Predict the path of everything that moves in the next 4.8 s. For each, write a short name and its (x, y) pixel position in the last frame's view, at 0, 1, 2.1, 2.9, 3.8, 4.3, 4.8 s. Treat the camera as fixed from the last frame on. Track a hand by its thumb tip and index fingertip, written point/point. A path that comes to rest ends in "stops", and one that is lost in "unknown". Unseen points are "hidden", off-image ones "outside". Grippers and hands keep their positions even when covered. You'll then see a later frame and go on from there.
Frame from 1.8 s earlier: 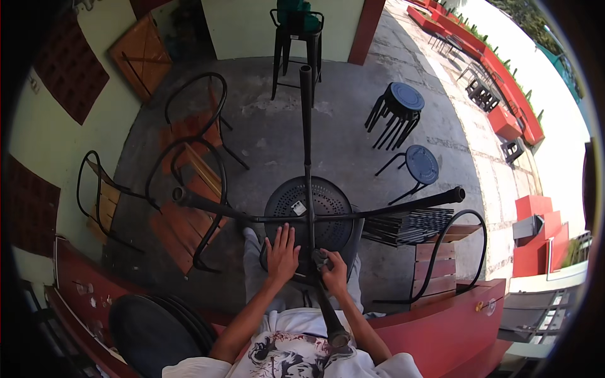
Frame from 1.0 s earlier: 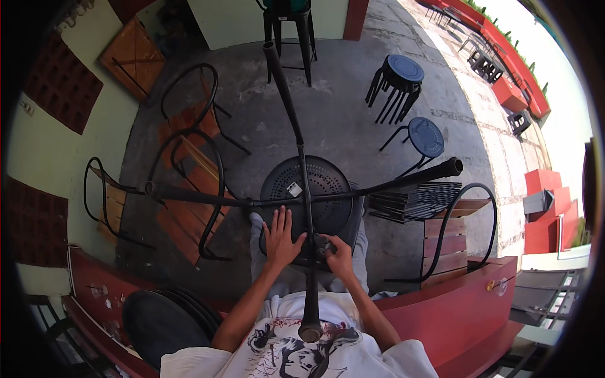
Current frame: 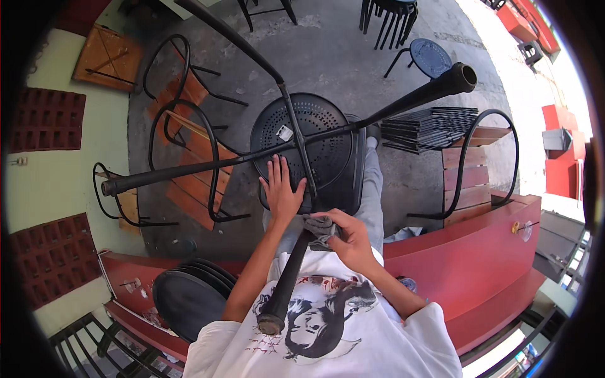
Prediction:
black metal stool with round perforated seat: (300, 141) (298, 142) (308, 140) (307, 140) (270, 153) (251, 164) (241, 175)
gray cleaning cloth: (320, 231) (335, 269) (326, 190) (336, 192) (357, 249) (362, 294) (342, 295)
right hand: (328, 239)/(311, 218) (333, 289)/(317, 247) (340, 189)/(319, 176) (346, 191)/(324, 185) (362, 248)/(326, 241) (371, 288)/(328, 270) (352, 296)/(338, 280)

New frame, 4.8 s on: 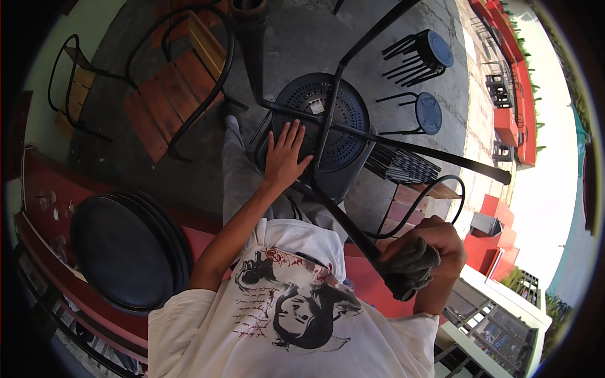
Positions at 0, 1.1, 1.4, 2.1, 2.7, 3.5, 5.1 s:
black metal stool with round perforated seat: (326, 123) (320, 120) (321, 121) (321, 121) (316, 125) (294, 148) (326, 127)
gray cleaning cloth: (409, 267) (316, 168) (316, 177) (310, 170) (352, 208) (415, 266) (339, 180)
right hand: (429, 266)/(398, 256) (327, 172)/(310, 166) (324, 177)/(308, 176) (321, 175)/(308, 172) (367, 206)/(342, 215) (437, 248)/(389, 268) (341, 183)/(342, 171)

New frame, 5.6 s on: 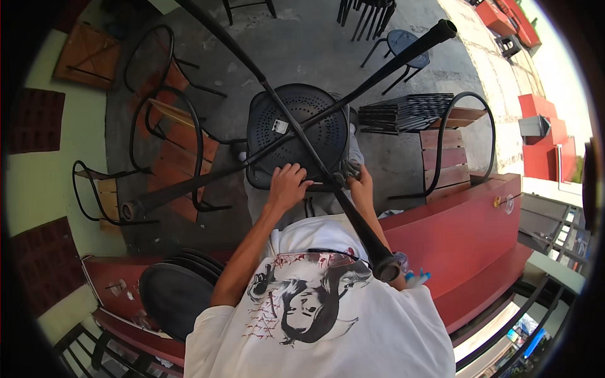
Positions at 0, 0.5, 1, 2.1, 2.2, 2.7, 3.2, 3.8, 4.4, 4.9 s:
black metal stool with round perforated seat: (298, 129) (295, 131) (299, 131) (296, 131) (294, 132) (297, 128) (287, 137) (287, 143) (265, 141) (257, 147)
gray cleaning cloth: (351, 170) (327, 178) (337, 193) (391, 268) (394, 270) (444, 248) (422, 243) (396, 263) (303, 283) (320, 254)
left hand: (311, 183)/(302, 180) (305, 183)/(298, 181) (307, 182)/(300, 179) (317, 175)/(310, 172) (318, 175)/(312, 171) (314, 175)/(309, 171) (354, 213)/(364, 174) (362, 249)/(386, 218) (336, 252)/(335, 245) (327, 234)/(320, 225)
right hand: (348, 174)/(347, 164) (327, 188)/(324, 172) (334, 197)/(336, 183) (372, 271)/(391, 239) (382, 272)/(403, 244) (450, 264)/(458, 216) (396, 252)/(412, 221) (373, 298)/(371, 274) (295, 279)/(314, 283) (267, 281)/(276, 281)

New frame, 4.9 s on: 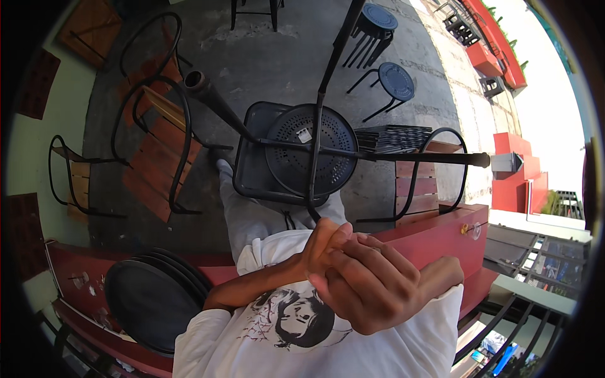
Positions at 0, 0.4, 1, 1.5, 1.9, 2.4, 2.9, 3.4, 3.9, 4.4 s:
black metal stool with round perforated seat: (314, 148) (316, 149) (301, 150) (292, 149) stops
gray cleaning cloth: (349, 256) (344, 246) (339, 236) (355, 175) (318, 168) (313, 171) (303, 153) (309, 166) (313, 191) (299, 162)
left hand: (350, 239)/(346, 231) (344, 229)/(341, 221) (203, 199)/(244, 241) (150, 153)/(183, 170) (182, 190)/(190, 185) (313, 180)/(305, 176) (287, 176)/(282, 170) stops
right hand: (320, 278)/(333, 277) (349, 333)/(336, 309) (336, 254)/(328, 219) (354, 169)/(351, 165) (320, 156)/(312, 161) (320, 155)/(307, 164) (309, 155)/(305, 142) (317, 168)/(306, 156) (323, 189)/(309, 178) (308, 164)/(298, 151)

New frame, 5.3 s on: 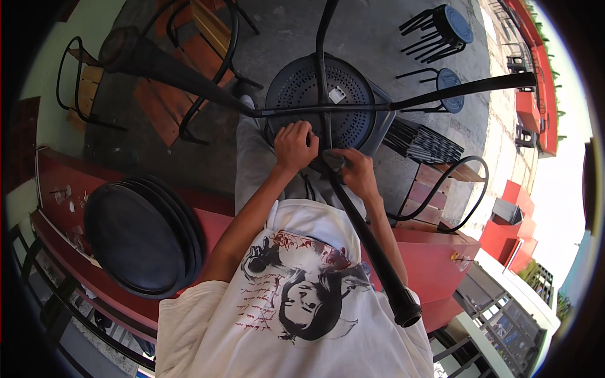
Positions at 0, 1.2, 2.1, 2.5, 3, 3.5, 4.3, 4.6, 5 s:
gray cleaning cloth: (334, 161) (356, 176) (325, 148) (330, 144) (336, 157) (334, 116) (339, 157) (342, 166) (342, 168)
right hand: (347, 165)/(335, 149) (362, 189)/(350, 165) (329, 154)/(333, 152) (333, 152)/(332, 142) (347, 158)/(328, 153) (342, 121)/(328, 106) (346, 159)/(335, 145) (348, 170)/(337, 157) (346, 175)/(341, 160)

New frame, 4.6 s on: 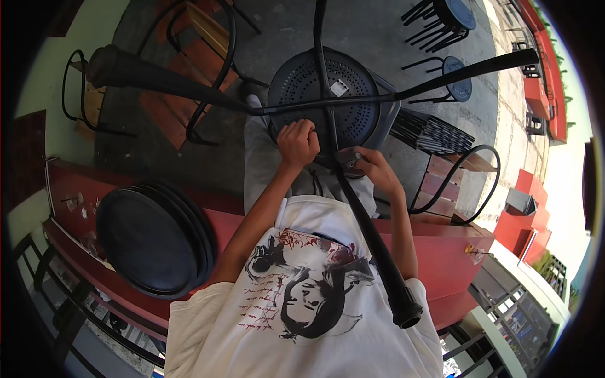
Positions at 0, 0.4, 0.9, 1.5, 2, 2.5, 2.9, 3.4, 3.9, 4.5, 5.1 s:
black metal stool with round perforated seat: (326, 102) (323, 102) (321, 100) (324, 101) (331, 103) (332, 102) (343, 104) (345, 104) (345, 103) (321, 102) (322, 102)
gray cleaning cloth: (348, 160) (348, 162) (339, 161) (340, 192) (349, 196) (349, 209) (359, 270) (377, 288) (394, 284) (408, 321) (408, 327)
left hand: (309, 129)/(311, 129) (305, 128)/(308, 128) (299, 126)/(301, 125) (297, 125)/(297, 126) (298, 126)/(299, 126) (299, 128)/(301, 128) (301, 128)/(303, 128) stops
right hand: (355, 163)/(342, 150) (353, 168)/(347, 153) (345, 164)/(338, 150) (342, 190)/(329, 180) (351, 200)/(342, 176) (352, 212)/(340, 189) (358, 264)/(351, 229) (372, 280)/(367, 245) (383, 289)/(383, 258) (389, 317)/(388, 297) (391, 325)/(389, 312)

